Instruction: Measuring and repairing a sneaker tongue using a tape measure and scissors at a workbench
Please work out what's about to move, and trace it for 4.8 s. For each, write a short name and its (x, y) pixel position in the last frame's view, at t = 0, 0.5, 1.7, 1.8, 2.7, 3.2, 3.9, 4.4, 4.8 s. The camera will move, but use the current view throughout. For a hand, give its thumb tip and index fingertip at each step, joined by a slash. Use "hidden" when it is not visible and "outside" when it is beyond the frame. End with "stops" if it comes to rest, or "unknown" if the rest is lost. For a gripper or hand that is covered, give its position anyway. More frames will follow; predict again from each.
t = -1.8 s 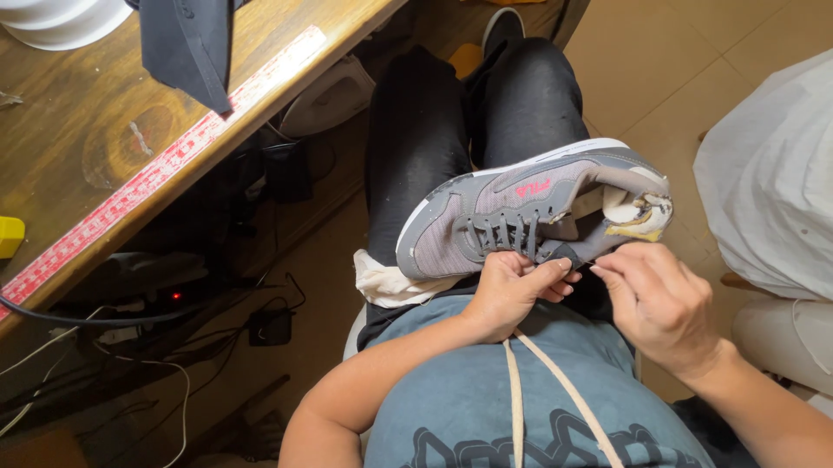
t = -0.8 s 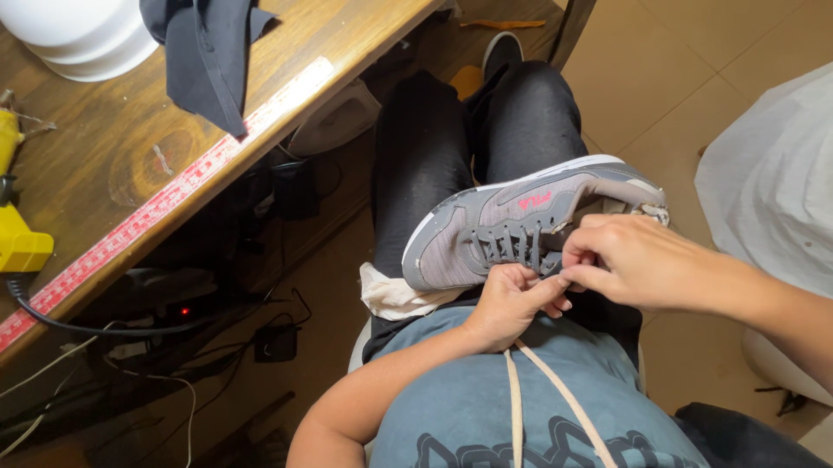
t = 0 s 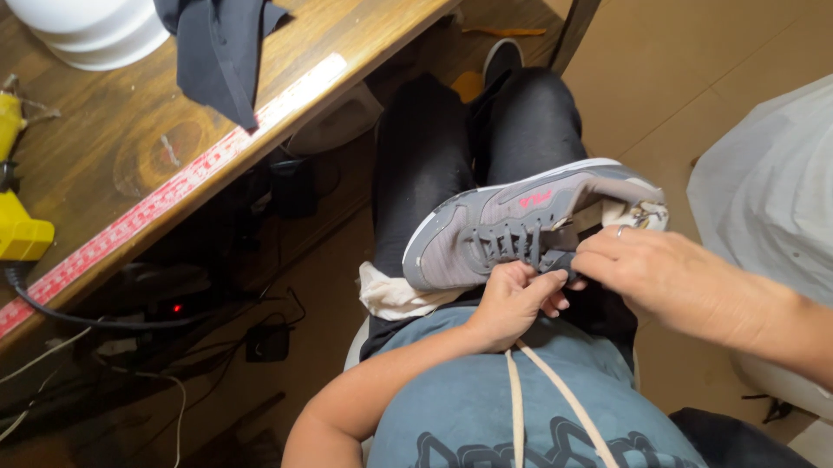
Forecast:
sewing needle with dark thread: hidden hidden (567, 277) hidden hidden hidden (599, 282) (591, 277) (588, 276)
left hand: (565, 274)/(575, 282) (569, 278)/(579, 286) (567, 279)/(561, 300) (569, 279)/(563, 299) (578, 284)/(575, 298) (577, 284)/(571, 301) (568, 279)/(576, 295) (567, 280)/(578, 290) (566, 278)/(577, 288)
right hand: (611, 283)/(587, 280) (594, 260)/(579, 266) (580, 278)/(584, 279) (591, 275)/(589, 276) unknown

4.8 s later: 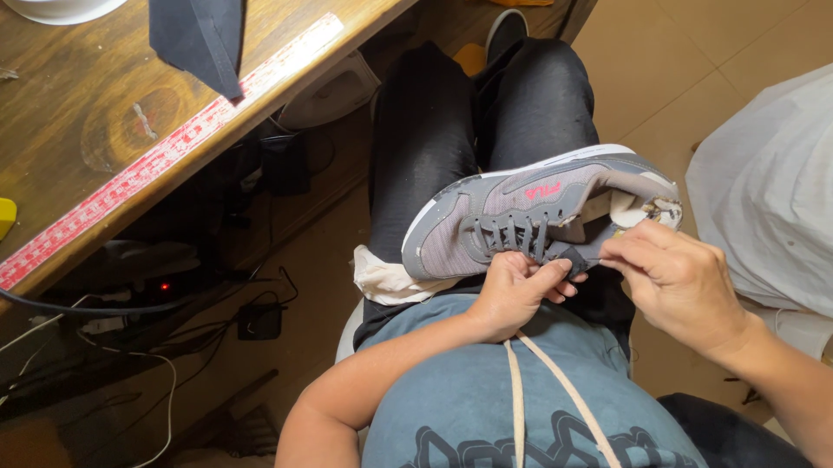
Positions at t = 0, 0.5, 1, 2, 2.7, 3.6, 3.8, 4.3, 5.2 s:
sewing needle with dark thread: (594, 261) (584, 266) (576, 256) (579, 265) (585, 267) (584, 260) (580, 257) stops
left hand: (570, 262)/(581, 273) (565, 263)/(564, 286) (550, 247)/(548, 262) (553, 253)/(523, 269) (551, 252)/(544, 265) (552, 249)/(522, 269) (553, 247)/(531, 265) (553, 248)/(532, 267) (554, 252)/(510, 268)
right hand: (617, 254)/(606, 254) (603, 263)/(599, 259) (593, 251)/(590, 255) (599, 260)/(596, 264) (598, 268)/(598, 272) (604, 255)/(597, 256) (596, 251)/(594, 251) (585, 254)/(589, 253) (593, 259)/(594, 263)

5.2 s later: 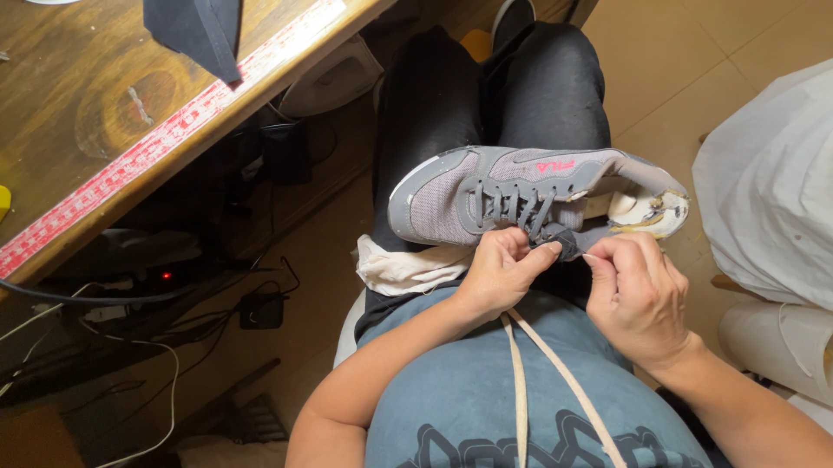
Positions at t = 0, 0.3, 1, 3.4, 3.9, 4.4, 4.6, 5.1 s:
left hand: (558, 245)/(513, 261) (559, 250)/(522, 265) (552, 250)/(546, 263) (561, 259)/(545, 266) (558, 264)/(539, 276) (555, 253)/(541, 266) (552, 248)/(545, 260) (546, 244)/(540, 258)
right hand: (599, 252)/(600, 256) (585, 255)/(593, 241) (577, 243)/(578, 251) (782, 100)/(786, 112) unknown

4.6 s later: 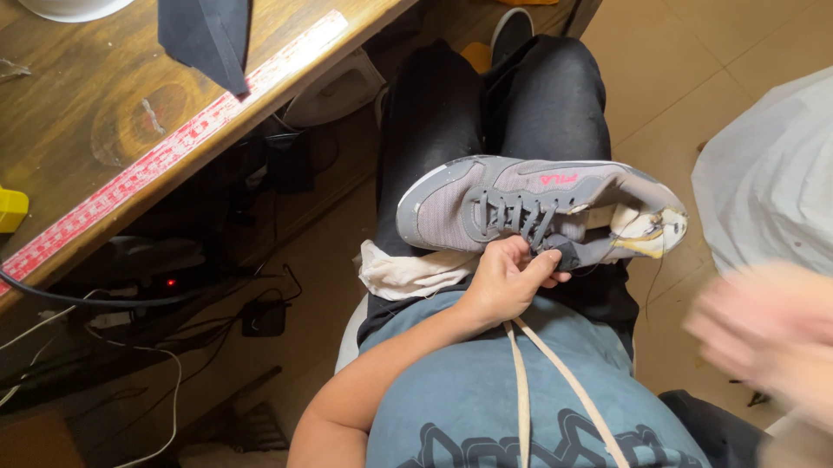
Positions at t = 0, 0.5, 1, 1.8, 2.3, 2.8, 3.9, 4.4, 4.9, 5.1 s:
sewing needle with dark thread: hidden (589, 253) (591, 232) (578, 238) (583, 236) (572, 253) hidden hidden hidden (573, 252)
left hand: (558, 253)/(551, 265) (552, 248)/(546, 262) (555, 247)/(552, 255) (553, 241)/(552, 248) (556, 246)/(536, 261) (556, 254)/(544, 268) (565, 255)/(545, 267) (561, 259)/(545, 268) (558, 246)/(542, 265) (557, 248)/(535, 267)
right hand: (676, 282)/(674, 310) (608, 256)/(600, 251) (636, 232)/(606, 230) (614, 228)/(593, 235) (606, 232)/(594, 232) (581, 252)/(581, 245) (745, 143)/(733, 160) unknown

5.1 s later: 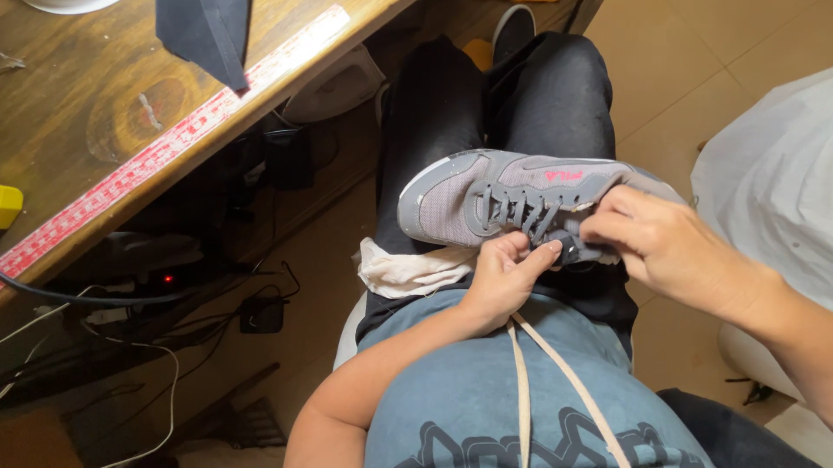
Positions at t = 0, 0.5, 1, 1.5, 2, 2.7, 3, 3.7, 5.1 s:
sewing needle with dark thread: (574, 248) (578, 236) (578, 236) (580, 239) (577, 232) (583, 233) (584, 233) hidden hidden
left hand: (557, 244)/(535, 263) (555, 244)/(543, 255) (555, 245)/(552, 251) (555, 246)/(553, 248) (555, 245)/(558, 236) (559, 247)/(557, 245) (559, 246)/(552, 251) (562, 251)/(538, 264) (562, 253)/(531, 261)
right hand: (615, 238)/(591, 239) (627, 229)/(595, 226) (622, 232)/(595, 231) (621, 233)/(594, 232) (607, 229)/(587, 234) (614, 227)/(595, 229) (625, 232)/(603, 238) (624, 226)/(595, 228) (582, 244)/(558, 243)

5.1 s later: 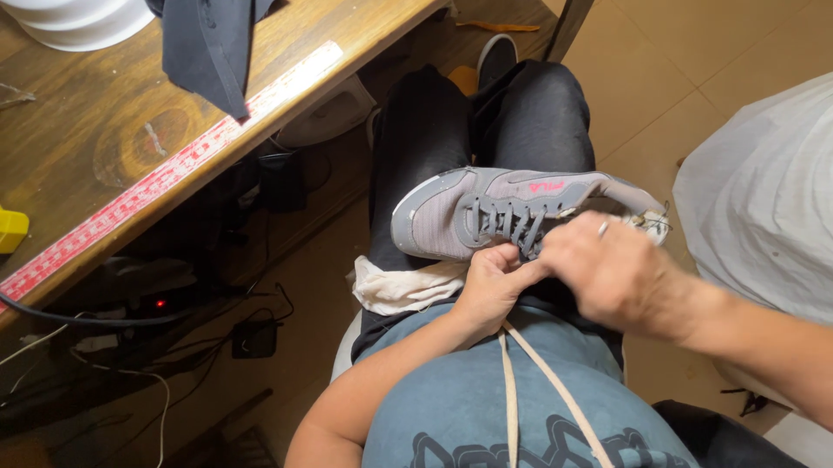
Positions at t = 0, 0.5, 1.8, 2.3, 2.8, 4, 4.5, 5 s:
sewing needle with dark thread: hidden hidden hidden hidden (557, 250) (543, 265) (555, 253) (554, 253)
left hand: (549, 266)/(520, 275) (552, 268)/(507, 276) (548, 266)/(543, 268) (546, 264)/(541, 263) (543, 264)/(520, 279) (539, 262)/(539, 247) (541, 261)/(544, 246) (541, 262)/(544, 240)
right hand: (566, 255)/(544, 255) (561, 246)/(563, 253) unknown

